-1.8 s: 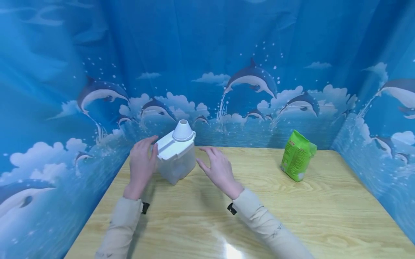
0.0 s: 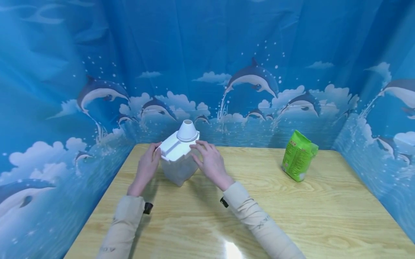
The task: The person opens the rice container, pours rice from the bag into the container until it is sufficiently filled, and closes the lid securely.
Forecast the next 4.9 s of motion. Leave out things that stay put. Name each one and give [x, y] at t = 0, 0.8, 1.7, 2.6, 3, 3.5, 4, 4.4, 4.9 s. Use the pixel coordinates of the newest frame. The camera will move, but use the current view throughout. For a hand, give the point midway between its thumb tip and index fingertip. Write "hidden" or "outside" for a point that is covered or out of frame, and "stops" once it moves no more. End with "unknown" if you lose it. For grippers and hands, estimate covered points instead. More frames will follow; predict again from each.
translucent rice container with white lid: [180, 155] [185, 157] [191, 159] [196, 161] [200, 162] [205, 162] [210, 163] [216, 164] [222, 165]
left hand: [159, 146] [168, 150] [172, 149] [182, 150] [186, 152] [191, 153] [196, 154] [203, 155] [210, 156]
right hand: [189, 150] [194, 150] [201, 150] [206, 153] [211, 153] [216, 153] [221, 154] [228, 156] [236, 157]

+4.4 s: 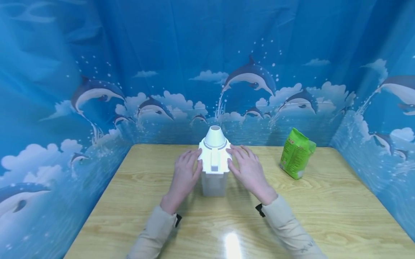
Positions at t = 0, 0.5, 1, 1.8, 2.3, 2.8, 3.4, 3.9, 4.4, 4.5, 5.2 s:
translucent rice container with white lid: [214, 163] [221, 164] [227, 166] [233, 168] stops
left hand: [201, 155] [208, 156] [214, 156] [219, 159] unknown
right hand: [227, 155] [234, 156] [240, 157] [247, 159] [247, 159] [231, 166] stops

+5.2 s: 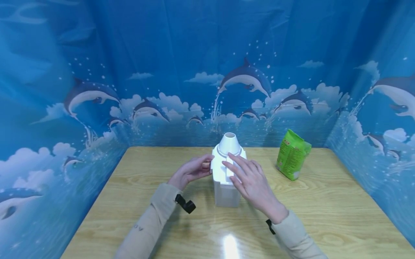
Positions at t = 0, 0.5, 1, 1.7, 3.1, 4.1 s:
right hand: [226, 170] [226, 170] [227, 169] [231, 167] [232, 166] [249, 152]

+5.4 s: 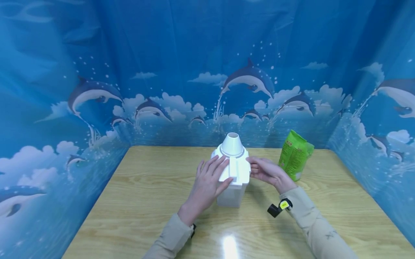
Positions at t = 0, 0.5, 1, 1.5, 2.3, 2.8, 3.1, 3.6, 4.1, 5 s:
right hand: [246, 161] [246, 162] [246, 162] [245, 161] [247, 153] [245, 160] [245, 160] [250, 166] [258, 159] [255, 152]

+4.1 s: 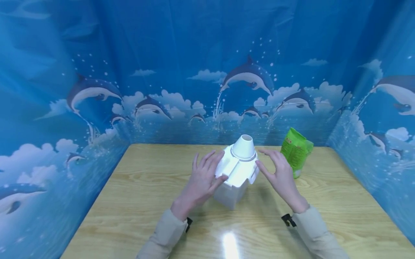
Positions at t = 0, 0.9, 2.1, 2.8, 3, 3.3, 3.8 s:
left hand: [226, 165] [230, 172] [214, 161] [213, 161] [213, 161] [209, 159] [209, 165]
right hand: [257, 157] [254, 150] [264, 167] [261, 164] stops

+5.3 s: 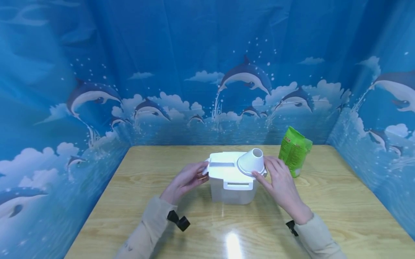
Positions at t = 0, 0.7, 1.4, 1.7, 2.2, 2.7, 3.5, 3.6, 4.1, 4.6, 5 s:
left hand: [209, 165] [202, 152] [232, 169] [232, 169] unknown
right hand: [256, 166] [256, 166] [256, 166] [256, 166] [268, 161] [267, 163] [263, 166] [263, 166] [262, 165] [261, 163] [263, 159]

